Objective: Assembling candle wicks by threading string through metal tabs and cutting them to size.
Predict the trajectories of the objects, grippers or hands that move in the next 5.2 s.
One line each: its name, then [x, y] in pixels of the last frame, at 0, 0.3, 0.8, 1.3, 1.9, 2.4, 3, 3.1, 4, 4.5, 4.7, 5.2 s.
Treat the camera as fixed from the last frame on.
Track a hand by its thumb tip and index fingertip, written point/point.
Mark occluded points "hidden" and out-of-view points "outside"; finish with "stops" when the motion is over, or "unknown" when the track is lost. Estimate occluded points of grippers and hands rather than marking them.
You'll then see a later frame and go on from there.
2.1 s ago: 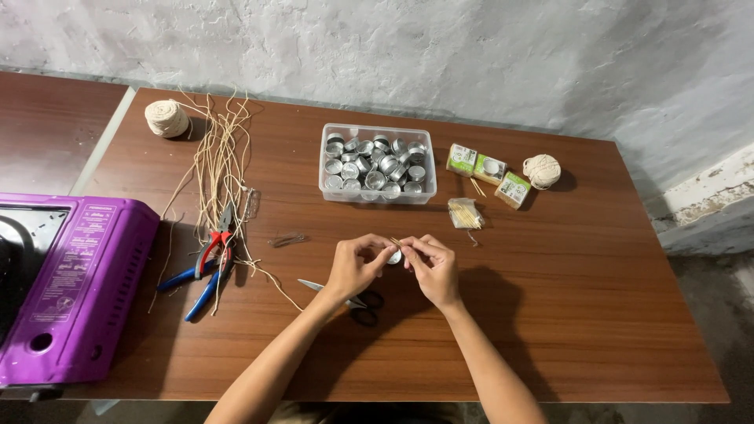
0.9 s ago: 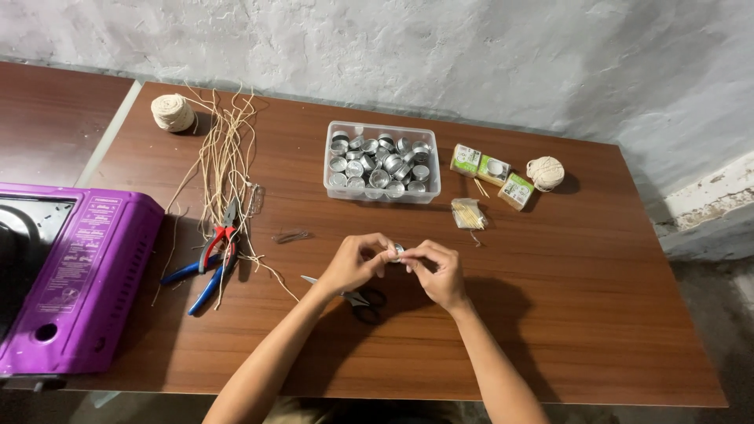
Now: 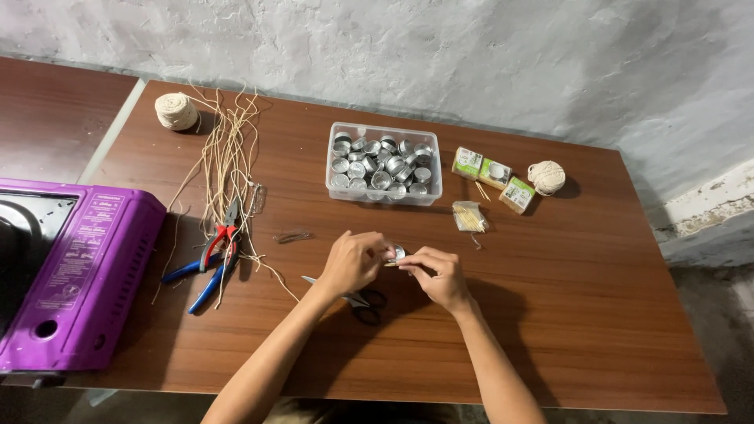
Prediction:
thin wooden wick-holder stick: [395, 264] [399, 250] [397, 262] [395, 260] [388, 272] [397, 256] [397, 247] [396, 247] [402, 241] [400, 252] [400, 255] [401, 259]
left hand: [390, 255]/[386, 254] [393, 254]/[384, 256] [384, 257]/[384, 251] [391, 263]/[375, 257] [390, 269]/[387, 267] [397, 253]/[401, 258] [393, 246]/[402, 248] [393, 246]/[401, 250] [403, 250]/[406, 245] [401, 254]/[399, 247] [398, 253]/[400, 251] [400, 258]/[403, 254]
right hand: [400, 263]/[397, 263] [407, 253]/[403, 251] [412, 266]/[404, 265] [402, 265]/[399, 260] [394, 270]/[390, 270] [398, 260]/[397, 259] [399, 250]/[398, 249] [400, 249]/[398, 248] [409, 245]/[407, 243] [405, 252]/[402, 250] [403, 258]/[401, 253] [404, 259]/[402, 255]

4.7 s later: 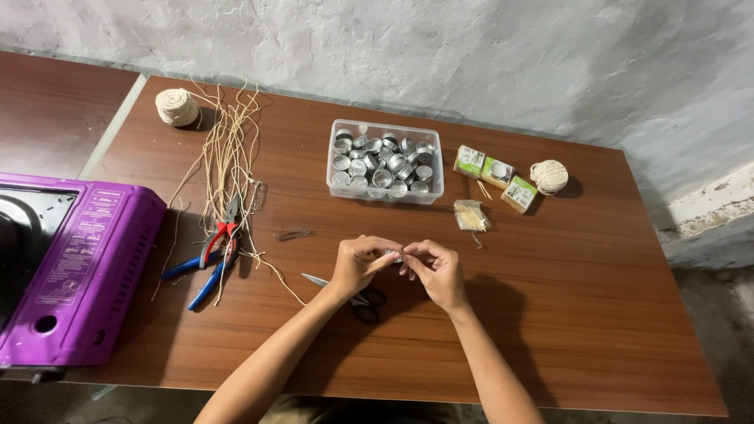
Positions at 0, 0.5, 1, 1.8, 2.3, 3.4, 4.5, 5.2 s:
red-handled needle-nose pliers: [227, 228] [227, 228] [227, 228] [227, 228] [214, 232] [401, 227] [395, 223] [463, 225]
thin wooden wick-holder stick: [401, 253] [401, 257] [398, 261] [389, 262] [382, 263] [416, 235] [409, 262] [390, 233]
left hand: [398, 252]/[400, 250] [401, 257]/[403, 252] [397, 260]/[394, 257] [269, 240]/[248, 225] [225, 223]/[208, 233] [393, 230]/[394, 205] [407, 258]/[407, 254] [392, 237]/[397, 244]
right hand: [403, 256]/[402, 251] [404, 258]/[403, 253] [402, 264]/[401, 257] [392, 268]/[391, 261] [384, 271]/[384, 262] [416, 240]/[420, 237] [411, 246]/[407, 241] [462, 227]/[447, 218]

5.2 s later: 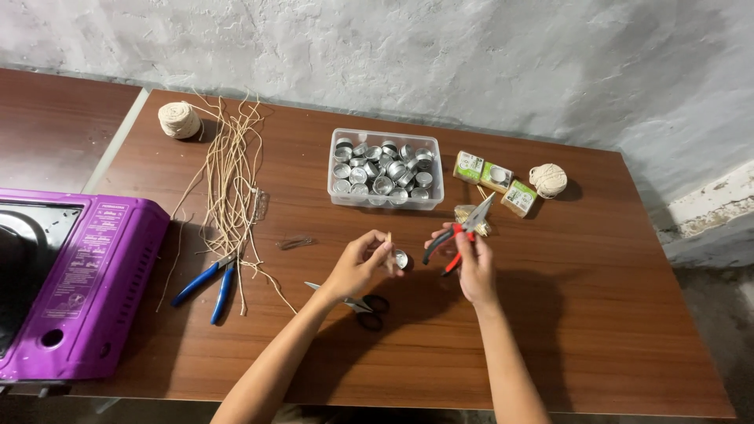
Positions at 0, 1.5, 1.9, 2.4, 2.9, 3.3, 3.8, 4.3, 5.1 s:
red-handled needle-nose pliers: [461, 232] [414, 258] [414, 259] [411, 258] [411, 257] [411, 256] [414, 260] stops
thin wooden wick-holder stick: [389, 240] [386, 227] [385, 229] [383, 225] [383, 226] [384, 226] [387, 229] stops
left hand: [391, 244]/[396, 251] [375, 236]/[376, 224] [375, 236]/[381, 229] [373, 235]/[379, 226] [374, 236]/[380, 228] [375, 237]/[380, 228] [380, 240]/[381, 227] stops
right hand: [461, 233]/[446, 224] [410, 268]/[422, 273] [409, 268]/[422, 273] [410, 267]/[417, 269] [412, 267]/[416, 267] [412, 267]/[417, 267] [409, 267]/[419, 276] [407, 265]/[412, 263] [414, 268]/[421, 260]

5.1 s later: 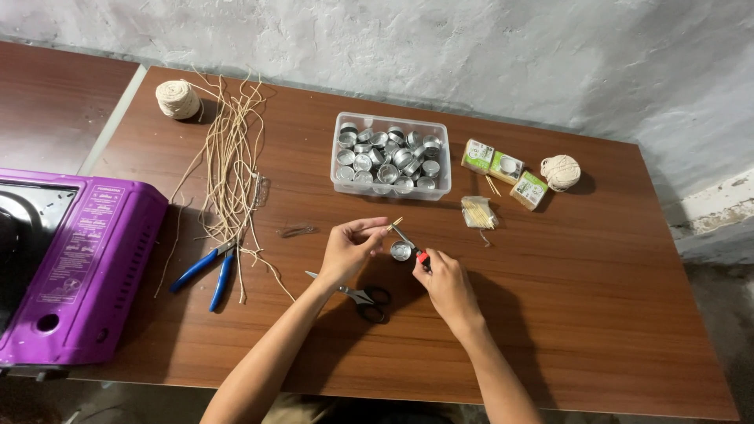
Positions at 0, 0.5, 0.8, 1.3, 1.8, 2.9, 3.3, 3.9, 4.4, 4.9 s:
thin wooden wick-holder stick: [392, 224] [393, 224] [393, 223] [381, 213] [390, 222] stops
left hand: [387, 233]/[387, 220] [386, 235]/[387, 221] [382, 238]/[385, 227] [368, 225]/[372, 218] [385, 230]/[390, 223] stops
right hand: [419, 262]/[426, 254] [417, 264]/[422, 258] [417, 259]/[422, 252] [418, 261]/[425, 238] [416, 263]/[423, 239] [413, 263]/[418, 270] stops

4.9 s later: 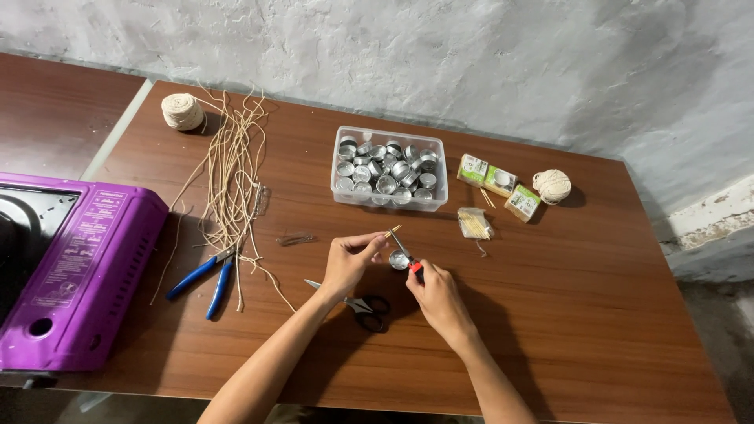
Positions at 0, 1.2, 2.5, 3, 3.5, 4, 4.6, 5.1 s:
red-handled needle-nose pliers: [415, 265] [414, 264] [445, 250] [434, 247] [407, 248] [330, 208] [226, 210] [253, 205]
thin wooden wick-holder stick: [391, 232] [390, 231] [376, 239] [369, 245] stops
left hand: [386, 239]/[388, 230] [379, 236]/[381, 226] [365, 239]/[362, 236] [364, 240]/[355, 235] [415, 259]/[412, 232] [343, 218]/[335, 189] [238, 218]/[211, 217] [266, 216]/[241, 213]
right hand: [413, 271]/[417, 280] [411, 271]/[415, 253] [439, 258]/[451, 248] [430, 261]/[424, 250] [402, 272]/[409, 233] [403, 270]/[418, 237] [382, 247]/[385, 235] [377, 244]/[380, 241]

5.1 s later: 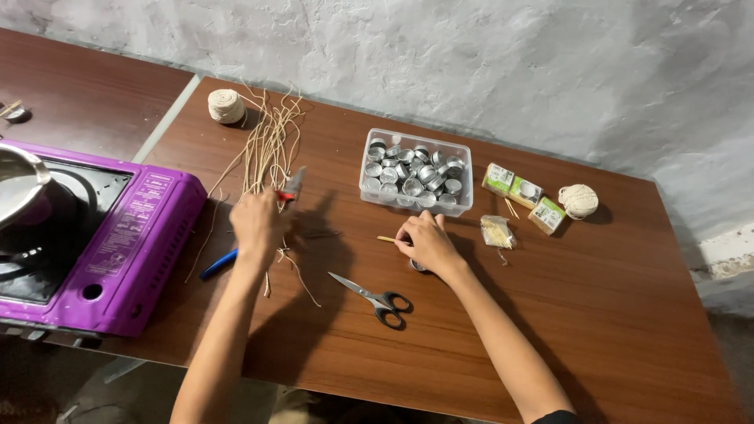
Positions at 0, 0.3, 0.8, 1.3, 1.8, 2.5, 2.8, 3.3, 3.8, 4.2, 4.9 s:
red-handled needle-nose pliers: [284, 197] [358, 243] [352, 245] [347, 249] stops
black-handled scissors: [377, 299] [377, 299] [377, 299] [384, 317] [420, 333] [370, 312] [360, 304] stops
thin wooden wick-holder stick: [391, 240] [427, 242] [456, 249] [459, 247] [463, 250] [460, 251] stops
length of cream wick string: [292, 263] [292, 263] [292, 263] [292, 263] [292, 263] [292, 263] [292, 263] [289, 256] [295, 262] [286, 220] [203, 126]
left hand: [296, 208]/[273, 203] [362, 255]/[347, 247] [361, 263]/[345, 235] [404, 331]/[397, 310] [439, 356]/[445, 315] [376, 354]/[372, 333] [359, 342]/[364, 313] [275, 257]/[280, 255] [289, 271]/[292, 265] [293, 222]/[290, 219] [218, 130]/[220, 130]
right hand: [400, 244]/[402, 241] [438, 251]/[439, 247] [461, 261]/[460, 252] [463, 260]/[462, 250] [466, 259]/[464, 255] [465, 261]/[463, 255] stops

